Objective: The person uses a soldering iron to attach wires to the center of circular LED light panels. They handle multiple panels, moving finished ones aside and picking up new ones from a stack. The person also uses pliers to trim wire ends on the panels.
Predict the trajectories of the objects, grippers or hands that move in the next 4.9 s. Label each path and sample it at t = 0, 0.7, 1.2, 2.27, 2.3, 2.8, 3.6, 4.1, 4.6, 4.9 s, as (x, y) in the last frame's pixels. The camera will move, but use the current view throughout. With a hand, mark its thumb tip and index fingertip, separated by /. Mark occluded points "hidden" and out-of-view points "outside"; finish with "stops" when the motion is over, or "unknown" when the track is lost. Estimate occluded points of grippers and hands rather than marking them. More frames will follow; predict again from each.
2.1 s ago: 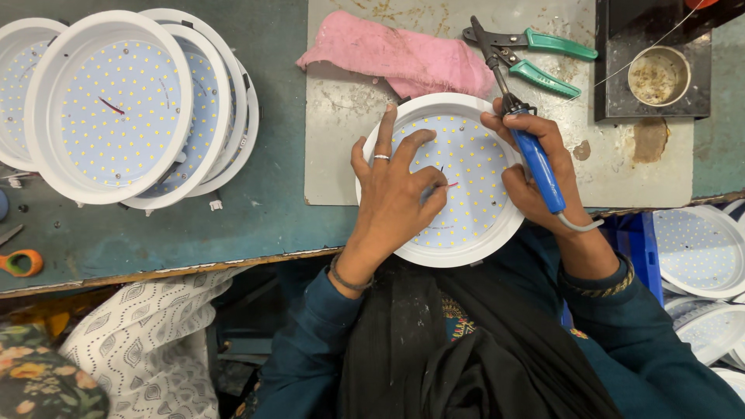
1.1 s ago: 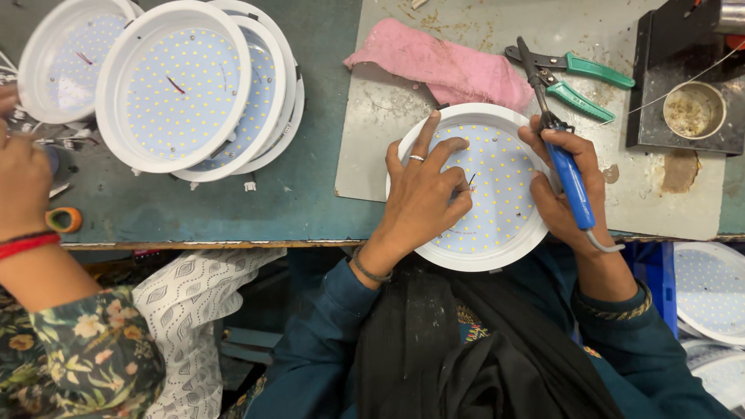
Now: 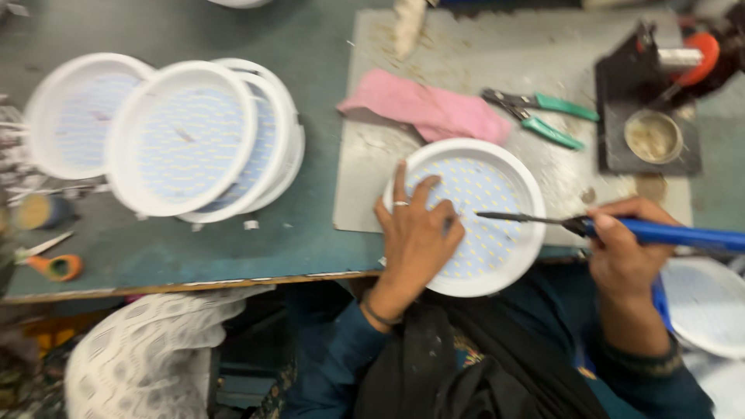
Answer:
blue soldering iron: (623, 229) (608, 233) (600, 239) (614, 237) (614, 237) (603, 244) (611, 244) (627, 246) (622, 225) (547, 206)
round white LED panel: (463, 216) (466, 217) (464, 218) (466, 219) (465, 219) (466, 218) (465, 218) (464, 215) (448, 192) (473, 202)
left hand: (455, 222)/(449, 219) (459, 226)/(450, 227) (457, 228)/(450, 228) (458, 228)/(449, 230) (458, 227)/(449, 230) (456, 226)/(450, 228) (458, 227)/(449, 227) (422, 190)/(420, 166) (397, 225)/(372, 201) (443, 317)/(437, 317)
right hand: (606, 220)/(601, 224) (580, 219)/(575, 219) (569, 225)/(569, 225) (584, 222)/(580, 222) (587, 223)/(582, 222) (582, 231)/(575, 231) (591, 229)/(584, 229) (617, 231)/(607, 232) (626, 240)/(621, 210) (505, 239)/(536, 205)

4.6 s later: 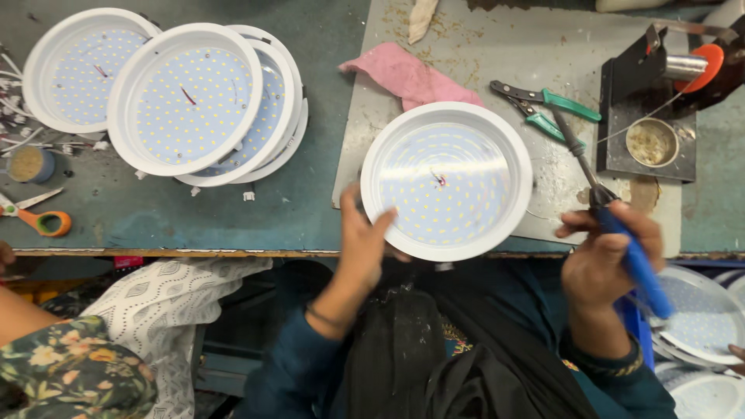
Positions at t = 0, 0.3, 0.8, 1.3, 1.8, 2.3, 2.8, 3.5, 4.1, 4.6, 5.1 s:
blue soldering iron: (612, 223) (541, 202) (528, 190) (528, 189) (530, 190) (605, 250) (594, 247) (605, 248) (627, 221) (605, 178) (568, 193)
round white LED panel: (446, 182) (470, 194) (451, 206) (451, 201) (454, 200) (456, 205) (452, 209) (449, 209) (453, 206) outside outside
left hand: (393, 210)/(370, 184) (431, 303)/(425, 303) (438, 213)/(445, 211) (445, 215)/(446, 211) (445, 208)/(442, 203) (446, 212)/(438, 208) (446, 210)/(439, 210) (443, 210)/(438, 213) (411, 165)/(400, 147) outside outside
right hand: (615, 238)/(612, 209) (498, 231)/(531, 199) (516, 220)/(514, 181) (518, 215)/(515, 177) (517, 215)/(515, 178) (608, 263)/(609, 225) (591, 236)/(584, 229) (599, 237)/(592, 230) (646, 231)/(637, 202) (610, 199)/(618, 167) (579, 184)/(551, 199)

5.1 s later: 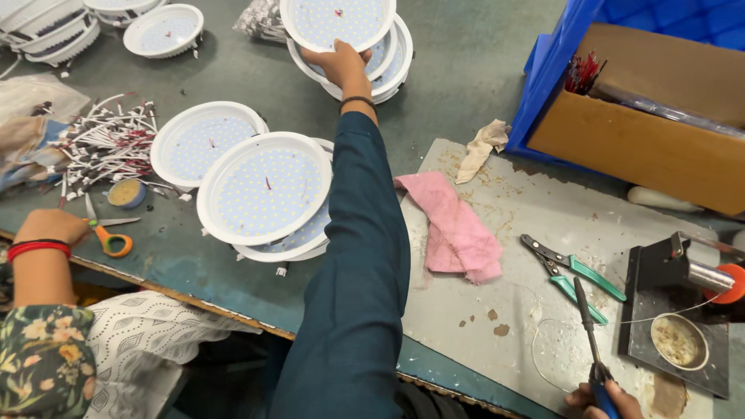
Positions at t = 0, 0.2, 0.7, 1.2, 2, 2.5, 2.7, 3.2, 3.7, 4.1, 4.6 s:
blue soldering iron: (598, 375) (603, 385) (602, 366) (595, 356) (544, 328) (421, 209) (425, 210) (569, 319) (638, 332) (659, 309) (617, 352)
round white LED panel: (338, 12) (346, 22) (357, 43) (340, 62) hidden hidden hidden hidden hidden hidden hidden
round white LED panel: (265, 189) (265, 189) (265, 189) (265, 189) (301, 155) (327, 197) (325, 208) (437, 328) (468, 338) (477, 325) (494, 339)
round white LED panel: (291, 215) (291, 215) (291, 215) (291, 215) (291, 215) (335, 227) (333, 238) (442, 343) (500, 335) (526, 321) (542, 308)
round white LED panel: (312, 187) (312, 187) (312, 187) (312, 187) (312, 187) (358, 229) (379, 247) (434, 297) (471, 288) (475, 279) (465, 286)
left hand: (339, 43)/(305, 44) (350, 38)/(323, 41) (384, 17)/(345, 46) (422, 48)/(424, 34) (241, 151)/(271, 148) (270, 164)/(302, 174) (273, 176)/(295, 178) (382, 308)/(395, 293) (412, 300)/(412, 267) (409, 278)/(442, 274) (462, 344)/(468, 332)
right hand: (611, 370)/(578, 374) (611, 376)/(575, 379) (603, 385)/(605, 372) (591, 382)/(602, 364) (539, 335)/(552, 312) (401, 205)/(423, 185) (405, 205)/(423, 187) (537, 332)/(577, 289) (563, 328)/(628, 313) (571, 298)/(646, 280) (561, 358)/(608, 332)

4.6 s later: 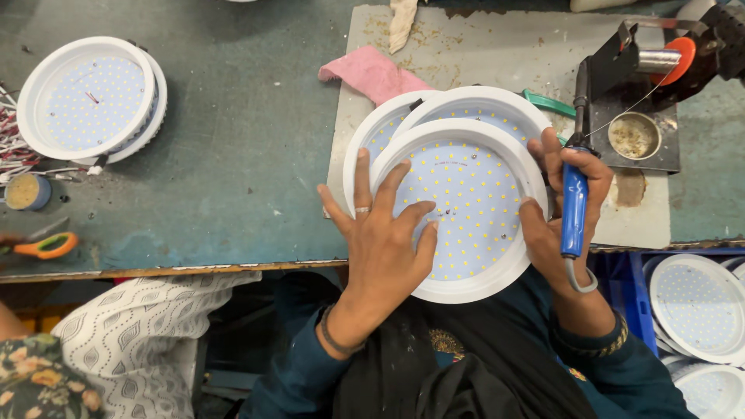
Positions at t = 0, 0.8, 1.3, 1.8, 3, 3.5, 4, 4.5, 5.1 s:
blue soldering iron: (576, 172) (623, 211) (602, 187) (574, 175) (570, 162) stops
round white LED panel: (454, 211) (447, 207) (398, 222) stops
round white LED panel: (477, 157) (505, 197) (460, 225) (443, 180) (437, 167) (446, 167) (446, 169) (440, 169) (439, 167)
left hand: (429, 227)/(431, 214) (381, 226)/(362, 183) (499, 143)/(507, 113) (424, 162)/(426, 151) (446, 185)/(438, 182) (438, 181)/(433, 175) (444, 193)/(449, 188) (447, 194)/(442, 194) (447, 187)/(438, 188)
right hand: (527, 200)/(563, 156) (541, 219)/(614, 207) (528, 210)/(595, 181) (514, 199)/(576, 164) (515, 198)/(563, 158) (519, 199)/(562, 158) (519, 200)/(560, 158) (517, 200)/(554, 165) (519, 198)/(558, 165)

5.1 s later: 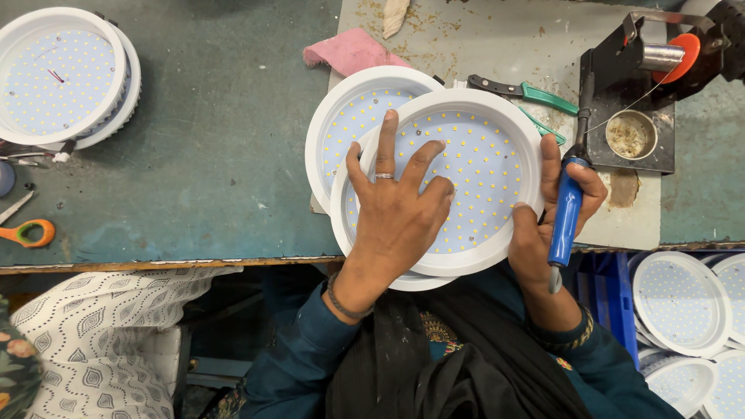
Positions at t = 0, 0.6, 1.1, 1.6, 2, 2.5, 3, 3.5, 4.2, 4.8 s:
blue soldering iron: (574, 177) (572, 182) (634, 224) (602, 243) (590, 241) (601, 242) (588, 238) (599, 241) (606, 248) (570, 116)
round white LED panel: (452, 183) (449, 185) (444, 185) (433, 185) (431, 186) (432, 186) (433, 186) (432, 186) (436, 188) (449, 185)
left hand: (450, 196)/(440, 197) (445, 195)/(435, 196) (434, 193)/(428, 197) (431, 193)/(422, 191) (428, 192)/(421, 192) (428, 193)/(422, 193) (428, 191)/(423, 192) (429, 193)/(423, 193) (430, 192)/(424, 193) (401, 232)/(400, 211)
right hand: (521, 207)/(565, 177) (519, 209)/(565, 177) (622, 249)/(662, 205) (608, 236)/(593, 229) (591, 230)/(582, 225) (603, 233)/(592, 227) (592, 233)/(585, 227) (605, 234)/(591, 229) (614, 241)/(609, 235) (533, 162)/(571, 118)

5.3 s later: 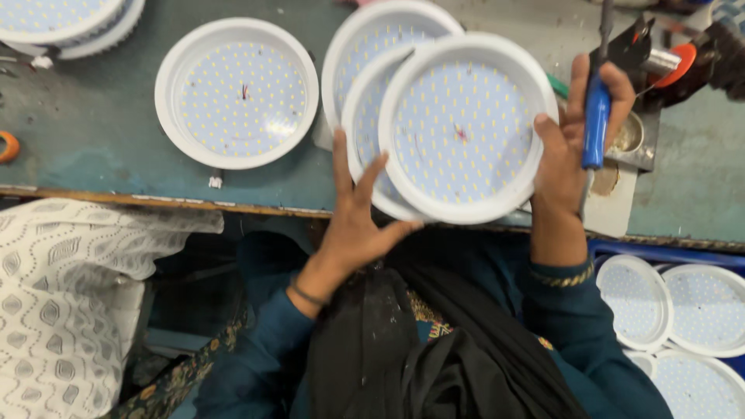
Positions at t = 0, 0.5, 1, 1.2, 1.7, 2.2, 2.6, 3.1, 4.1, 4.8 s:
blue soldering iron: (600, 81) (539, 128) (545, 130) (573, 134) (552, 142) (552, 102) (557, 145) (552, 146) (575, 168) (576, 218)
round white LED panel: (402, 137) (408, 102) (414, 67) (417, 52) stops
round white LED panel: (468, 128) (425, 79) (410, 90) (415, 134) (444, 169) stops
left hand: (417, 227)/(384, 156) (374, 128)/(362, 91) (355, 115)/(331, 77) (349, 144)/(337, 101) (395, 135)/(401, 120) (446, 172)/(438, 169) (438, 167)/(431, 168) (452, 178)/(449, 174) (440, 176)/(433, 177) (438, 172)/(431, 175)
right hand: (535, 122)/(598, 85) (472, 153)/(540, 118) (488, 145)/(543, 120) (499, 165)/(562, 134) (505, 182)/(539, 142) (509, 147)/(539, 101) (511, 175)/(548, 132) (511, 181)/(541, 140) (542, 179)/(577, 152) (575, 211)/(573, 202)

